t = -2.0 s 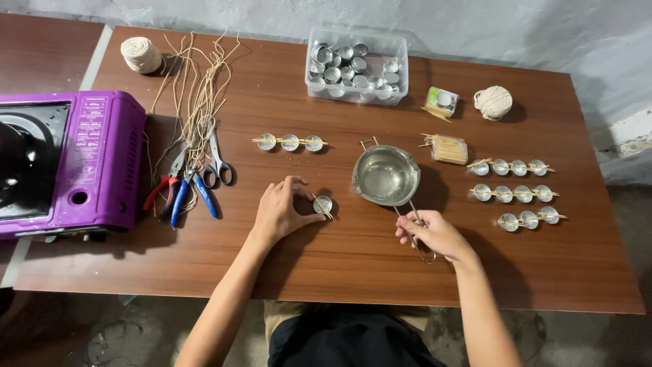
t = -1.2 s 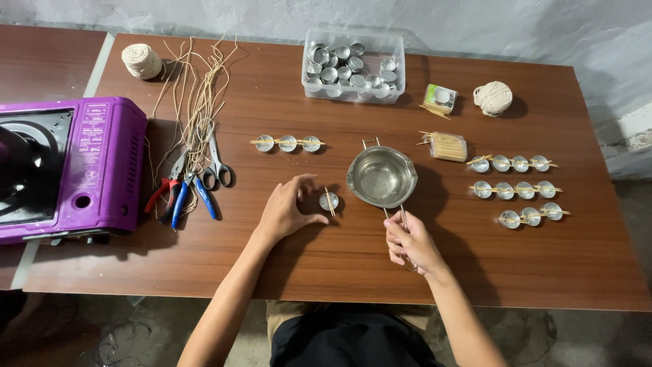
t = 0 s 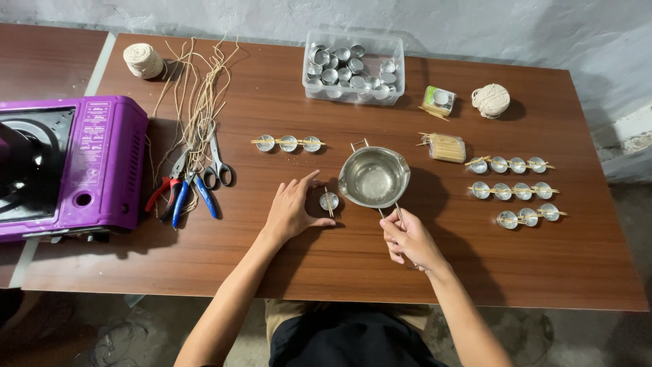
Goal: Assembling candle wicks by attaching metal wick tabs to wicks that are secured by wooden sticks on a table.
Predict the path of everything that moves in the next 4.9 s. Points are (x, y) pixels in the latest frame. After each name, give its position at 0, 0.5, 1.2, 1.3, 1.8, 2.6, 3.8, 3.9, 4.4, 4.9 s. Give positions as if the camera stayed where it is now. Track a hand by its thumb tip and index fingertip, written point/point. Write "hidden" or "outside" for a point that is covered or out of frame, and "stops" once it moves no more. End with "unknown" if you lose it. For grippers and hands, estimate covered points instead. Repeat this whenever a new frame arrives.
steel pouring pot with wire handle: (375, 177) (374, 177) (372, 177) (372, 177) (373, 177) (374, 178) (421, 182) stops
left hand: (332, 226)/(318, 170) (322, 211)/(315, 178) (322, 212)/(314, 179) (322, 211)/(315, 178) (322, 211)/(314, 178) (322, 212)/(313, 178) (330, 212)/(313, 173) (330, 211)/(312, 172) (303, 197)/(289, 166) (288, 182)/(278, 166)
right hand: (381, 222)/(383, 226) (379, 221)/(381, 225) (379, 222)/(380, 225) (379, 223)/(380, 225) (379, 223)/(380, 226) (380, 224)/(381, 227) (414, 225)/(412, 230) (412, 225)/(411, 229) (436, 225)/(453, 219) (331, 210)/(355, 190)

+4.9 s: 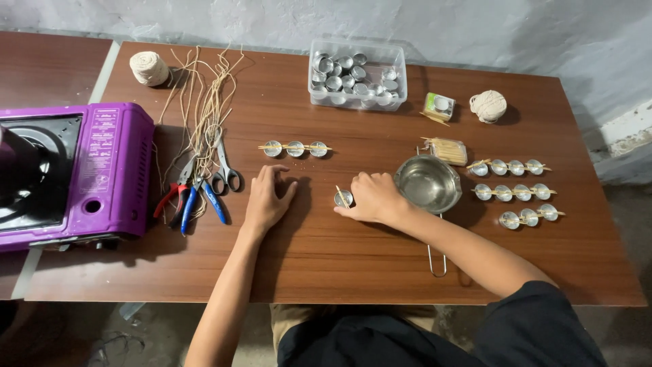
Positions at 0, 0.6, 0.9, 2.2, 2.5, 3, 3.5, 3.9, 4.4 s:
tealight tin with wick sticks: (343, 199) (343, 199) (346, 194) (346, 162) (344, 158) (340, 155) stops
right hand: (338, 213)/(362, 193) (340, 209)/(357, 193) (344, 204)/(359, 187) (354, 169)/(353, 155) (353, 164)/(350, 152) (349, 163)/(346, 149) (345, 163)/(342, 147) (349, 164)/(344, 145) (366, 149)/(358, 137)

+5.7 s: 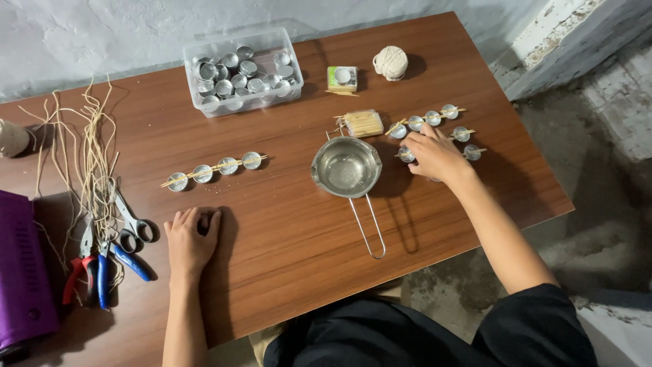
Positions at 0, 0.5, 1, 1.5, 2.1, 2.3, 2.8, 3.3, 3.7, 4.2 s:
steel pouring pot with wire handle: (346, 167) (346, 167) (346, 167) (346, 167) (346, 167) (345, 168) (345, 168) (331, 174) (321, 174) (316, 173)
tealight tin with wick sticks: (407, 154) (408, 147) (297, 199) (278, 207) stops
left hand: (219, 212)/(211, 220) (220, 215)/(213, 215) (218, 217)/(213, 213) (220, 213)/(214, 212) (273, 234)/(251, 190) (271, 228)/(254, 186) (269, 226)/(249, 190) (272, 222)/(249, 191) (274, 221)/(252, 190) (273, 219)/(254, 188)
right hand: (410, 168)/(407, 147) (411, 161)/(413, 140) (302, 213)/(304, 190) (277, 216)/(288, 199) (376, 193)/(383, 209) (369, 205)/(364, 215) (347, 209)/(344, 213) (337, 218)/(338, 217) (329, 219)/(331, 217) (324, 219)/(327, 216)

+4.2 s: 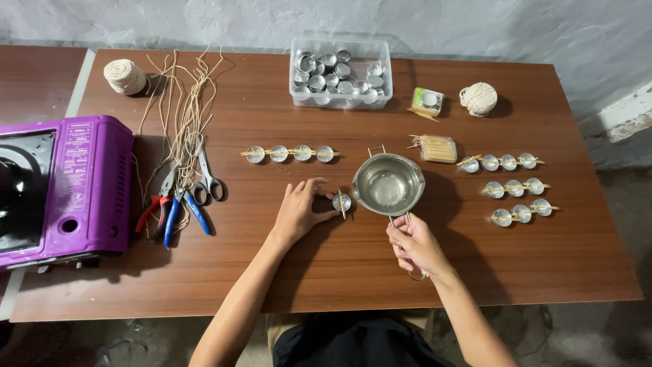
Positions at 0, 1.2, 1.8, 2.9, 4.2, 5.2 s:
steel pouring pot with wire handle: (389, 185) (388, 184) (390, 185) (414, 193) stops
tealight tin with wick sticks: (341, 202) (342, 202) (342, 202) (344, 198) (348, 187) (347, 188)
left hand: (336, 216)/(327, 182) (337, 215)/(328, 181) (338, 215)/(328, 181) (339, 211)/(344, 187) (293, 181)/(276, 194) (286, 187)/(273, 197)
right hand: (387, 229)/(390, 228) (387, 229)/(390, 227) (388, 230)/(391, 228) (413, 238)/(414, 237) (409, 242)/(409, 238) (352, 202)/(355, 177)

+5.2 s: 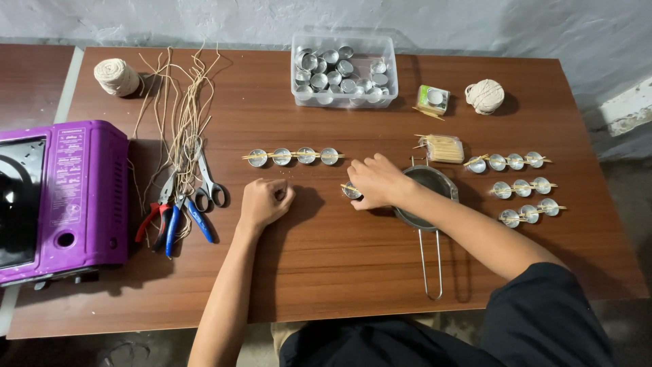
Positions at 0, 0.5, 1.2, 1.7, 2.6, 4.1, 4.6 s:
tealight tin with wick sticks: (352, 191) (357, 181) (357, 155) (351, 153) stops
tealight tin with wick sticks: (477, 165) (477, 165) (477, 165) (477, 165) (477, 165) (456, 161) (347, 200)
left hand: (290, 191)/(277, 202) (290, 191)/(276, 201) (290, 191)/(276, 201) (291, 190)/(277, 200) (291, 192)/(279, 201) (292, 193)/(278, 201) (310, 201)/(303, 196)
right hand: (357, 205)/(360, 179) (364, 190)/(361, 169) (362, 166)/(359, 146) (356, 165)/(353, 145) (500, 164)/(502, 152) (458, 174)/(461, 155) (355, 212)/(354, 192)

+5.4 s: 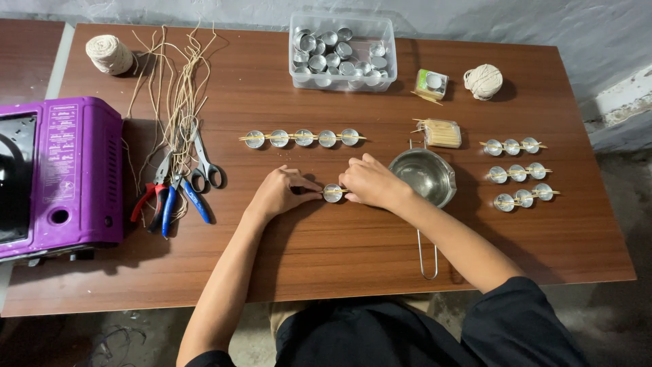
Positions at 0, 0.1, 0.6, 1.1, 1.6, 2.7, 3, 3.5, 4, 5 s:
steel pouring pot with wire handle: (421, 179) (421, 179) (421, 179) (421, 179) (421, 179) (418, 182) (417, 182) (417, 182) (408, 182) (386, 180)
left hand: (321, 198)/(321, 188) (322, 198)/(321, 188) (322, 201)/(322, 188) (329, 213)/(319, 164) (333, 211)/(331, 159) (324, 211)/(305, 147) (331, 208)/(308, 144) (329, 205)/(312, 145) (338, 220)/(326, 158) (338, 213)/(330, 176)
right hand: (351, 198)/(353, 186) (350, 198)/(353, 187) (348, 198)/(352, 190) (424, 195)/(427, 194) (442, 231)/(439, 238) (422, 228)/(413, 230) (421, 227)/(411, 231) (401, 233)/(402, 229) (395, 233)/(397, 231) (381, 232)/(383, 229)

